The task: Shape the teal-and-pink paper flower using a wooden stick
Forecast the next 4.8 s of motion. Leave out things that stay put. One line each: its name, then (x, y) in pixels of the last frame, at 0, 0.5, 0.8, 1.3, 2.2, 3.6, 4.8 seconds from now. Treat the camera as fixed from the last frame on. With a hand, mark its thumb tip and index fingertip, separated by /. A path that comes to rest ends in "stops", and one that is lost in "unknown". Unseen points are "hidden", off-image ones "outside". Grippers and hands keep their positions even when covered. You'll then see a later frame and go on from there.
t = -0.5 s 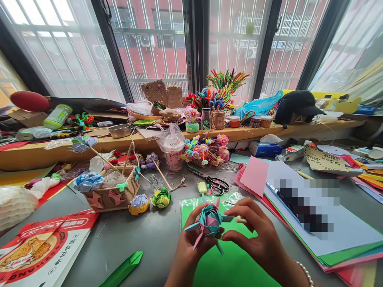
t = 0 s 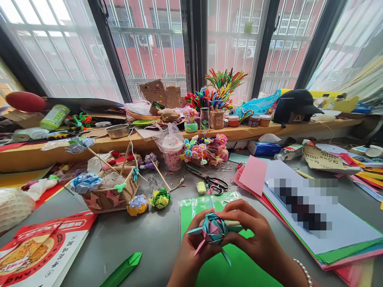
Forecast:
teal-and-pink paper flower: (214, 228) (213, 224) (209, 216) (212, 218) (214, 215) (210, 214) (213, 210)
thin wooden stick: (238, 223) (238, 221) (254, 219) (244, 224) stops
left hand: (221, 246)/(214, 212) (217, 239)/(214, 207) (216, 228)/(209, 208) (220, 232)/(213, 209) (206, 231)/(216, 225) (204, 228)/(212, 228) (219, 246)/(210, 214)
right hand: (222, 235)/(217, 216) (223, 232)/(217, 214) (231, 222)/(219, 214) (225, 226)/(220, 225) (222, 224)/(219, 230) (217, 230)/(215, 231) (223, 224)/(222, 227)

